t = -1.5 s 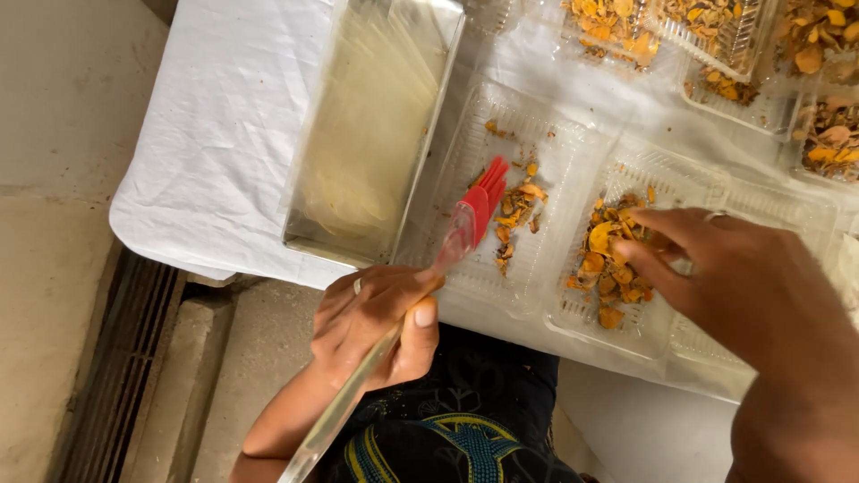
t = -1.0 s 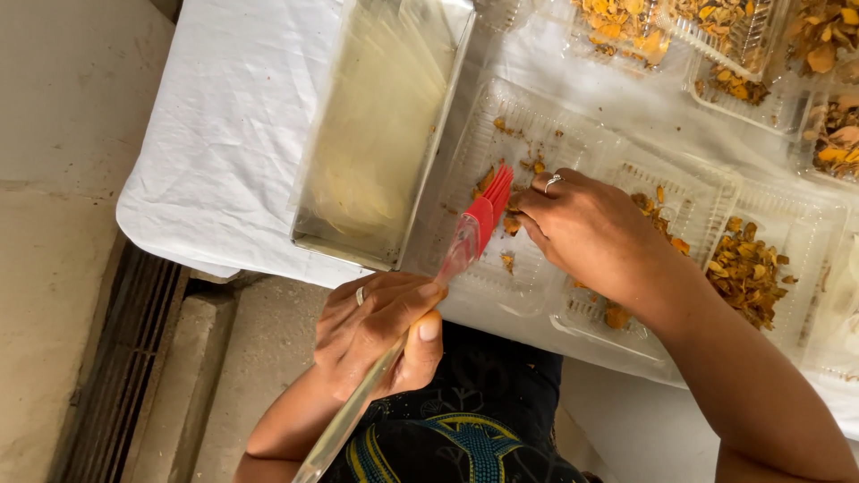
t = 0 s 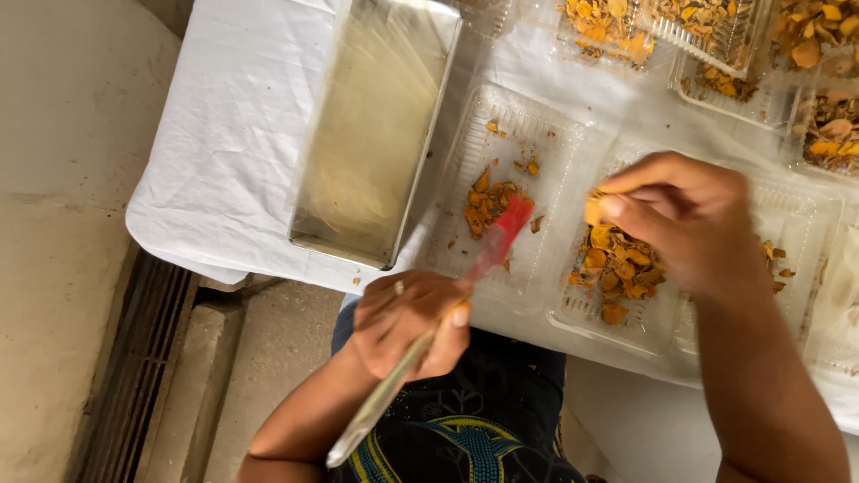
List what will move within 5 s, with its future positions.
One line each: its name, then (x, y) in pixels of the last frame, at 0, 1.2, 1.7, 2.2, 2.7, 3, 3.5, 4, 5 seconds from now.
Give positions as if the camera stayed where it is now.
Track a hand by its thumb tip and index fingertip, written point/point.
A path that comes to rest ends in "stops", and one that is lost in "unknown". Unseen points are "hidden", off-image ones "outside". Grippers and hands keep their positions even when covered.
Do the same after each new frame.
red silicone brush with clear handle: (456, 298) (445, 284) (434, 278) (396, 283) (400, 287) (462, 288) (413, 275) (389, 290) (458, 306)
dried turmeric slice: (595, 209) (546, 188) (609, 236) hidden hidden hidden hidden hidden hidden
pinch of dried turmeric slices: hidden hidden hidden hidden (510, 220) (568, 194) (603, 218) (607, 245) hidden
left hand: (456, 311)/(458, 309) (446, 310)/(455, 282) (437, 294)/(435, 280) (391, 317)/(390, 290) (398, 315)/(398, 288) (459, 317)/(464, 291) (405, 295)/(404, 273) (383, 313)/(382, 285) (468, 312)/(475, 304)
right hand: (605, 204)/(603, 197) (546, 190)/(538, 180) (643, 257)/(636, 239) (509, 255)/(491, 190) (514, 222)/(513, 223) (576, 199)/(570, 178) (611, 239)/(606, 211) (562, 248)/(562, 198) (550, 236)/(542, 238)

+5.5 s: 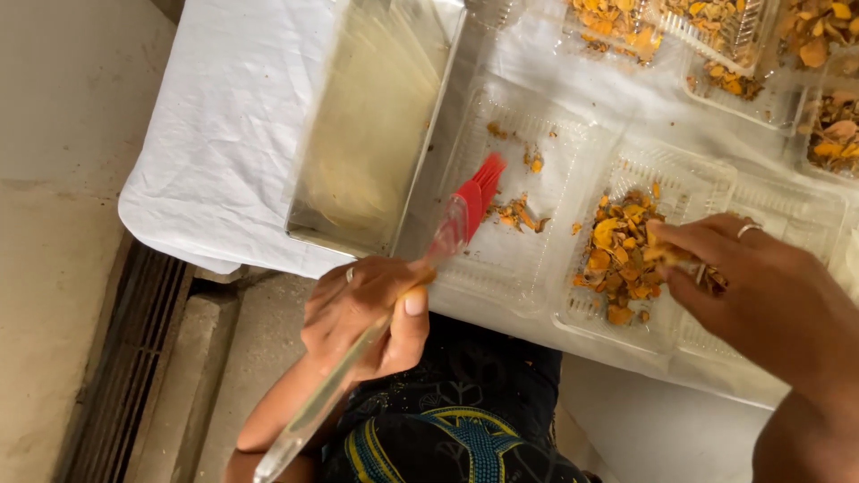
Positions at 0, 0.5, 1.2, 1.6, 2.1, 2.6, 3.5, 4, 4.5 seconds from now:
red silicone brush with clear handle: (416, 278) (410, 279) (447, 288) (427, 276) (501, 232) (535, 223) (480, 276) (472, 277) (444, 285)
pinch of dried turmeric slices: hidden (494, 209) (542, 177) (635, 255) hidden hidden hidden hidden hidden
left hand: (417, 294)/(415, 274) (403, 308)/(403, 280) (453, 309)/(451, 286) (429, 300)/(428, 277) (485, 245)/(513, 198) (549, 226)/(552, 195) (486, 284)/(494, 258) (484, 284)/(488, 258) (467, 285)/(464, 263)
right hand: (674, 272)/(657, 227) (475, 222)/(494, 186) (549, 210)/(543, 194) (658, 275)/(658, 253) (535, 334)/(549, 278) (531, 332)/(546, 294) (576, 243)/(592, 232) (585, 243)/(592, 250) (535, 233)/(521, 222)

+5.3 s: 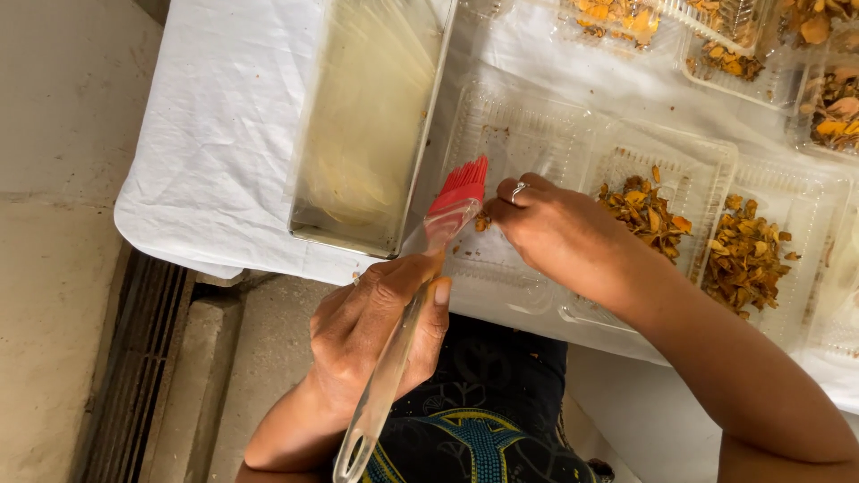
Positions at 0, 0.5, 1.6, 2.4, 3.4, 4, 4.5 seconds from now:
red silicone brush with clear handle: (423, 275) (468, 278) (530, 242) (408, 286) (396, 291) (449, 301) (435, 290)
pinch of dried turmeric slices: hidden hidden hidden hidden hidden (553, 192) (640, 240)
left hand: (442, 287)/(434, 263) (467, 298)/(473, 277) (509, 254)/(547, 221) (426, 311)/(421, 277) (400, 318)/(400, 291) (457, 329)/(455, 297) (441, 308)/(438, 286)
right hand: (522, 219)/(507, 232) (561, 192)/(555, 167) (573, 286)/(577, 252) (521, 216)/(499, 187) (497, 239)/(470, 233) (557, 188)/(551, 170) (657, 248)/(648, 226)

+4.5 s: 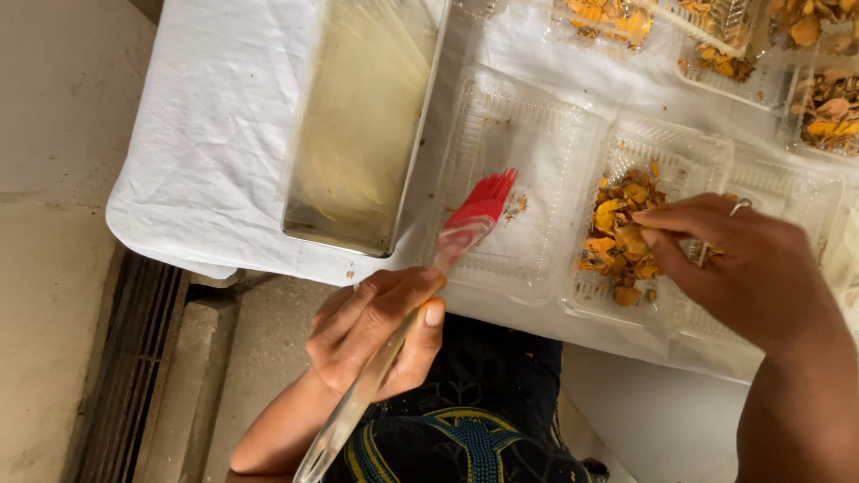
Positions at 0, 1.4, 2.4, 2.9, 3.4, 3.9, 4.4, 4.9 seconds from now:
red silicone brush with clear handle: (429, 284) (301, 288) (381, 200) (376, 206) stops
left hand: (435, 302)/(432, 280) (317, 338)/(323, 299) (386, 226)/(397, 200) (347, 291)/(362, 204) unknown
right hand: (651, 243)/(641, 221) (503, 292)/(496, 275) (547, 318)/(546, 297) (604, 339)/(615, 318) (743, 337)/(748, 321) outside (567, 358)/(577, 338) (542, 324)/(552, 297)

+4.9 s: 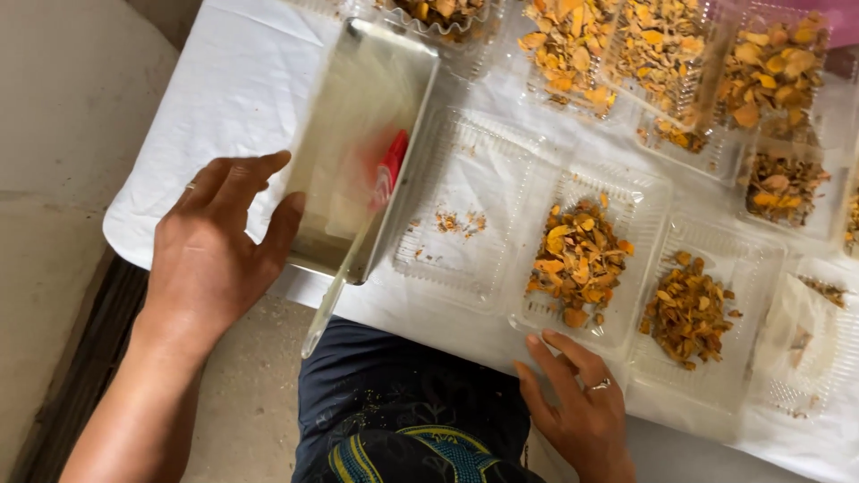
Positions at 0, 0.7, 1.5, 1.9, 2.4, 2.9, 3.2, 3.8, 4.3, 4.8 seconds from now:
small clear plastic bag: hidden (375, 58) (718, 410) (639, 423) (749, 297) (704, 275) (696, 276) (675, 280) (704, 292) (688, 292)
left hand: (291, 196)/(281, 155) (343, 89)/(324, 98) (612, 482)/(640, 437) (605, 459)/(654, 407) (587, 266)/(620, 241) (589, 259)/(606, 247) (591, 249)/(630, 238) (644, 286)/(684, 246) (625, 313)/(765, 255) (600, 262)/(625, 230)
right hand: (520, 367)/(532, 341) (536, 381)/(540, 359) (616, 393)/outside (581, 459)/(677, 387) (686, 331)/(808, 238) (652, 307)/(731, 221) (641, 306)/(716, 219) (620, 319)/(703, 213) (642, 313)/(727, 211) (644, 352)/(726, 224)

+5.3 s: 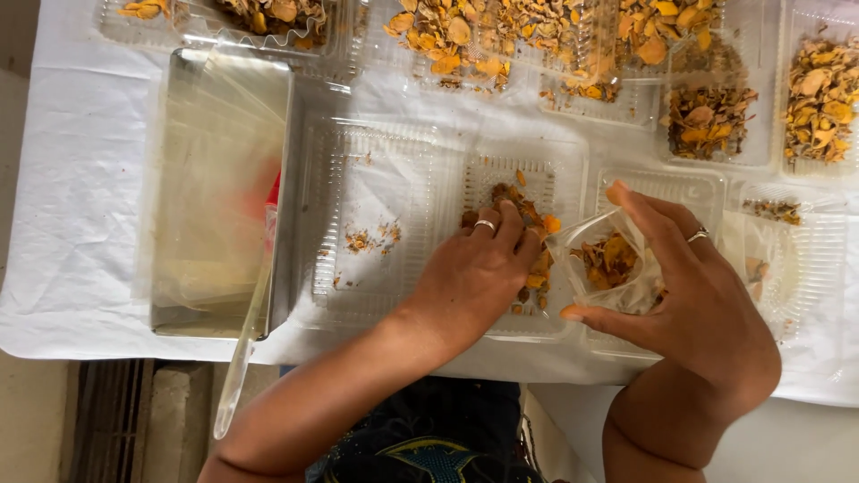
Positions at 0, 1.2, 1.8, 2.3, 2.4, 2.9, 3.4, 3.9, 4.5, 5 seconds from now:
small clear plastic bag: (608, 264) (608, 263) (615, 262) (709, 255) (700, 254) (654, 253) (616, 259) (593, 262) (624, 276) (601, 267)
left hand: (512, 249)/(524, 231) (579, 272)/(595, 218) (545, 290)/(602, 254) (532, 256)/(544, 225) (538, 279)/(554, 217) (519, 246)/(537, 228) (499, 241)/(517, 246) (519, 262)/(552, 251) (537, 297)/(629, 244) (590, 333)/(593, 239)
right hand: (578, 318)/(618, 187) (567, 303)/(608, 181) (574, 313)/(613, 191) (655, 325)/(775, 184) (645, 320)/(749, 181) (606, 307)/(674, 180) (579, 318)/(618, 192) (560, 313)/(585, 196) (573, 308)/(601, 193) (572, 316)/(602, 197)

